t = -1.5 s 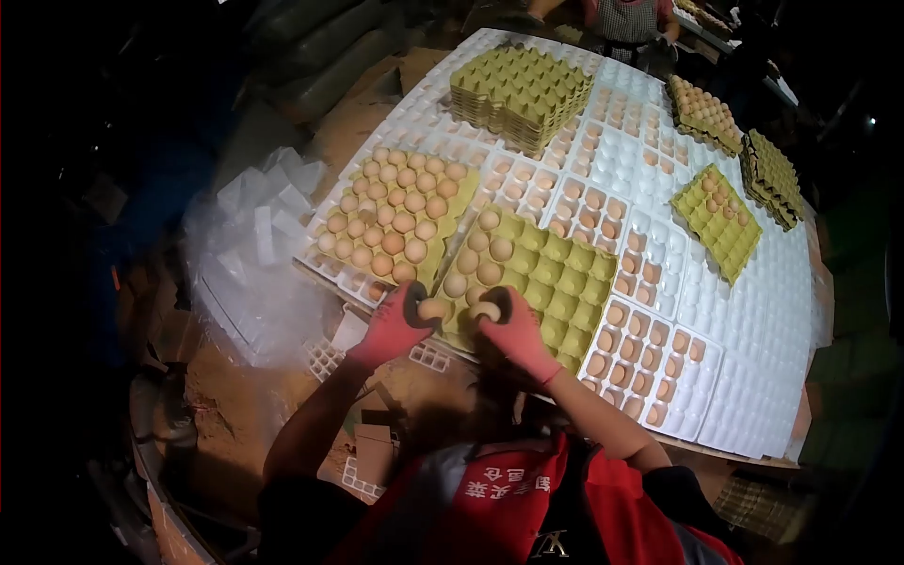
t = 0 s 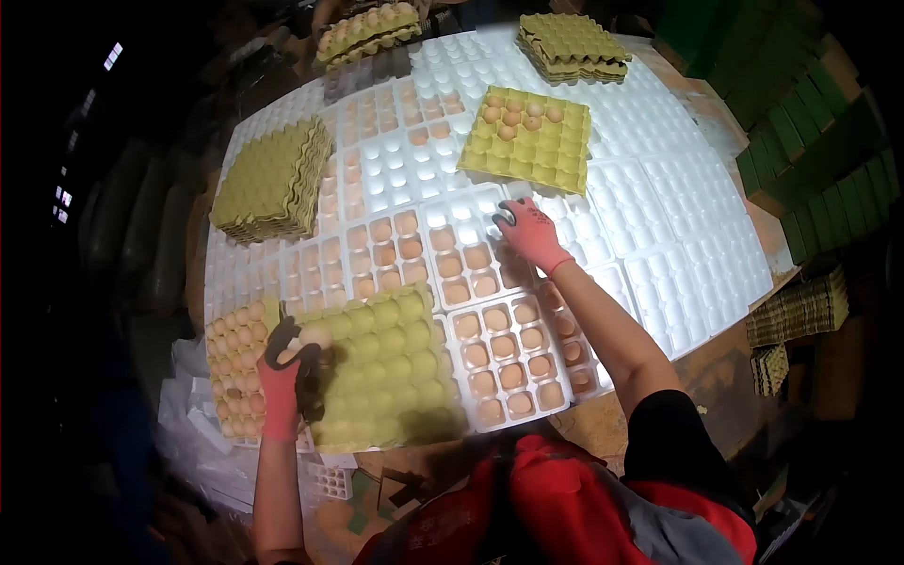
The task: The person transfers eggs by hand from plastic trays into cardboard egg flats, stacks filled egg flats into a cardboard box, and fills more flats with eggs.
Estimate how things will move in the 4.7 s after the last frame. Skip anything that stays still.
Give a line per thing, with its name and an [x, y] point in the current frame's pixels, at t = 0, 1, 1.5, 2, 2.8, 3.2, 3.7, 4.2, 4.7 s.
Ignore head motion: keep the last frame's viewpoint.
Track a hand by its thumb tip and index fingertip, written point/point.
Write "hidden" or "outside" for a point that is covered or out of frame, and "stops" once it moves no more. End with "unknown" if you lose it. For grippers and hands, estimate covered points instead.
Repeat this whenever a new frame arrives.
green egg flat with a few eggs: [527, 138] [527, 138] [527, 138] [527, 138] [527, 138] [527, 141] [625, 150] [639, 177] [641, 175]
green cardboard egg flat: [379, 370] [379, 370] [379, 370] [379, 370] [379, 370] [379, 370] [379, 370] [366, 373] [332, 395]
handful of brown eggs: [299, 343] [461, 236] hidden hidden hidden hidden hidden hidden hidden
handful of brown eggs: [507, 218] [527, 240] hidden hidden hidden hidden hidden hidden hidden
handful of brown eggs: hidden hidden [285, 373] [250, 358] [424, 180] hidden hidden hidden hidden
left hand: [317, 350]/[312, 331] [470, 237]/[465, 217] [293, 387]/[289, 365] [265, 369]/[270, 361] [430, 187]/[420, 170] [475, 161]/[454, 160] [565, 163]/[536, 134] [287, 423]/[279, 409] [241, 431]/[247, 423]
right hand: [498, 227]/[500, 210] [527, 244]/[525, 227] [324, 364]/[312, 351] [279, 324]/[287, 313] [483, 184]/[485, 153] [568, 146]/[579, 144] [669, 182]/[669, 176] [605, 183]/[612, 167] [220, 336]/[233, 314]

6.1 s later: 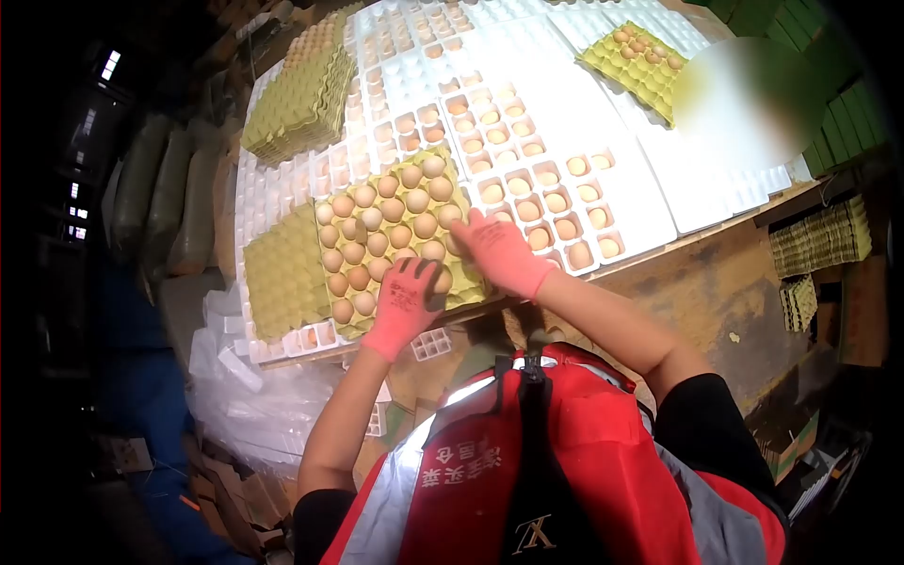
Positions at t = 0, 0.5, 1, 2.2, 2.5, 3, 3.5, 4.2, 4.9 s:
handful of brown eggs: [459, 233] [451, 201] [566, 179] [676, 266] [696, 285] [657, 214] hidden hidden hidden
handful of brown eggs: [431, 278] [423, 252] [417, 214] hidden hidden hidden hidden hidden hidden
handful of brown eggs: hidden hidden hidden hidden hidden hidden [372, 284] [361, 239] [562, 113]
handful of brown eggs: hidden hidden hidden hidden hidden hidden [440, 162] [415, 177] [586, 100]
left hand: [438, 298]/[434, 266] [424, 262]/[420, 239] [419, 245]/[422, 213] unknown
right hand: [472, 257]/[466, 232] [451, 220]/[443, 199] [567, 180]/[580, 166] unknown

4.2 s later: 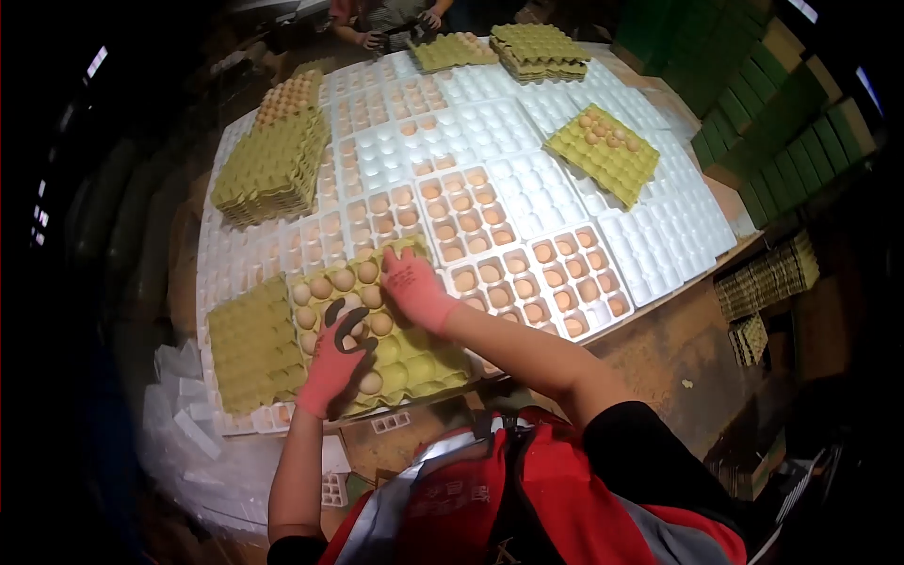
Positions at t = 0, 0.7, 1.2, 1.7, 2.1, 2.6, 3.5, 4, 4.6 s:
handful of brown eggs: [350, 328] [537, 208] [509, 165] hidden hidden hidden hidden hidden hidden
handful of brown eggs: [398, 266] [554, 190] [557, 169] hidden hidden hidden hidden hidden hidden
handful of brown eggs: hidden hidden hidden hidden [386, 245] [381, 249] [558, 192] [573, 184] hidden
handful of brown eggs: hidden hidden hidden hidden [351, 379] [349, 347] [371, 280] [533, 158] [565, 208]
left hand: [364, 346]/[361, 317] [532, 215]/[526, 211] [524, 166]/[516, 146] [429, 294]/[417, 278] [370, 394]/[363, 374] [366, 369]/[360, 350] [373, 285]/[372, 276] [532, 167]/[524, 155] [573, 216]/[567, 192]
right hand: [399, 293]/[392, 274] [546, 193]/[544, 183] [554, 170]/[550, 162] [457, 231]/[445, 215] [377, 261]/[378, 250] [379, 266]/[371, 242] [556, 207]/[559, 188] [570, 190]/[569, 173] [599, 193]/[598, 177]

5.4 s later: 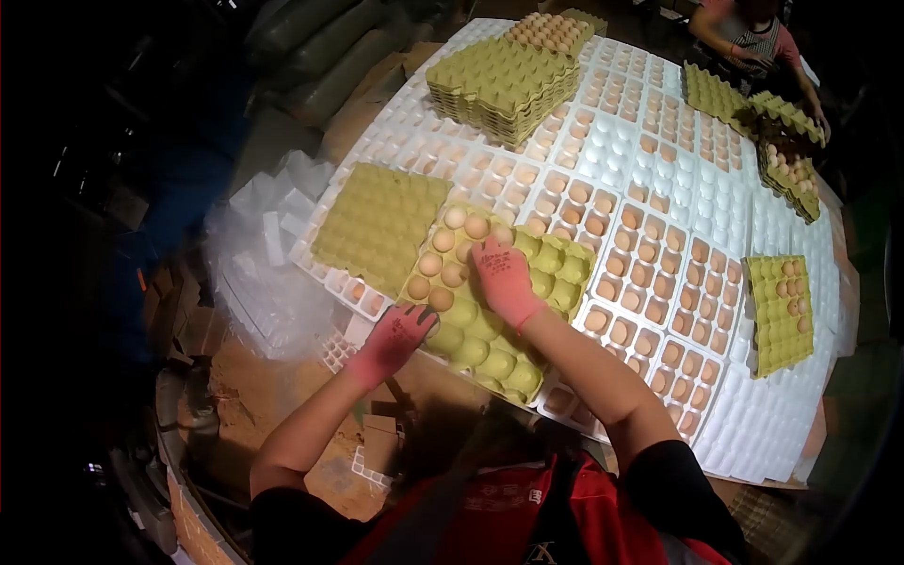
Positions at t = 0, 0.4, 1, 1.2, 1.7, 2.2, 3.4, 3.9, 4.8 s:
handful of brown eggs: [487, 251] [501, 230] [472, 208] [586, 199] [621, 156] [665, 192] hidden hidden hidden
handful of brown eggs: hidden [431, 298] [460, 255] [439, 256] [528, 207] [581, 151] hidden hidden hidden
handful of brown eggs: hidden hidden hidden hidden hidden hidden [472, 249] [437, 237] [561, 209]
handful of brown eggs: hidden hidden hidden hidden hidden hidden [407, 302] [384, 310] [429, 258]
left hand: [419, 337]/[429, 320] [427, 314]/[430, 295] [435, 282]/[452, 262] [437, 271]/[445, 257] [522, 187]/[533, 206] [588, 168]/[591, 152] [435, 358]/[438, 330] [378, 312]/[384, 298] [418, 276]/[430, 249]
right hand: [479, 277]/[482, 249] [493, 236]/[505, 226] [485, 212]/[493, 209] [588, 191]/[586, 198] [618, 153]/[619, 146] [661, 197]/[666, 179] [499, 252]/[498, 233] [449, 242]/[437, 226] [561, 198]/[554, 186]

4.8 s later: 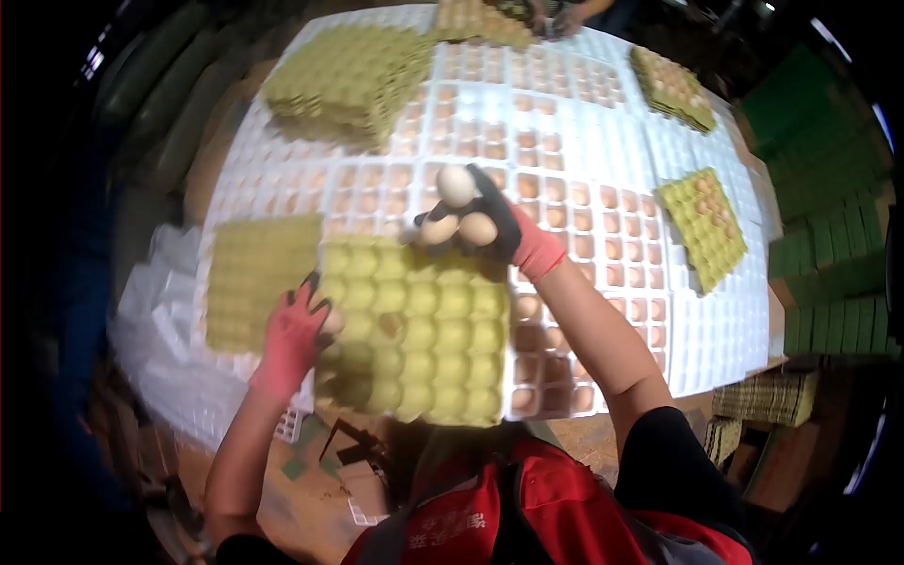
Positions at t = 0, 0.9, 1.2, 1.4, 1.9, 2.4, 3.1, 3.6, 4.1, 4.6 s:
green cardboard egg flat: hidden hidden hidden hidden hidden hidden [425, 337] [239, 286] [231, 291] [258, 277]
green egg flat with a brown patch: [411, 329] [411, 329] [411, 329] [411, 329] [411, 329] [411, 329] [421, 329] [249, 275] [241, 282] [267, 273]
empty olive egg flat: [261, 282] [261, 282] [261, 282] [261, 282] [261, 282] [261, 282] [261, 282] [251, 289] [239, 296] [263, 283]
handful of brown eggs: [459, 215] [640, 184] [711, 208] [724, 219] [718, 216] [718, 216] hidden hidden hidden hidden
handful of brown eggs: [328, 319] [578, 151] [587, 143] [614, 165] [490, 127] [625, 172] hidden hidden hidden hidden
left hand: [324, 342]/[324, 308] [584, 164]/[588, 142] [601, 153]/[596, 132] [627, 166]/[619, 156] [502, 134]/[501, 114] [632, 186]/[634, 171] [355, 372]/[316, 339] [190, 312]/[183, 294] [183, 306]/[184, 292] [200, 303]/[208, 298]
right hand: [458, 205]/[444, 191] [629, 178]/[642, 160] [713, 210]/[715, 197] [725, 220]/[735, 206] [625, 208]/[625, 190] [636, 240]/[640, 222] [509, 375]/[523, 325] [268, 318]/[293, 274] [254, 336]/[285, 290] [286, 334]/[318, 294]

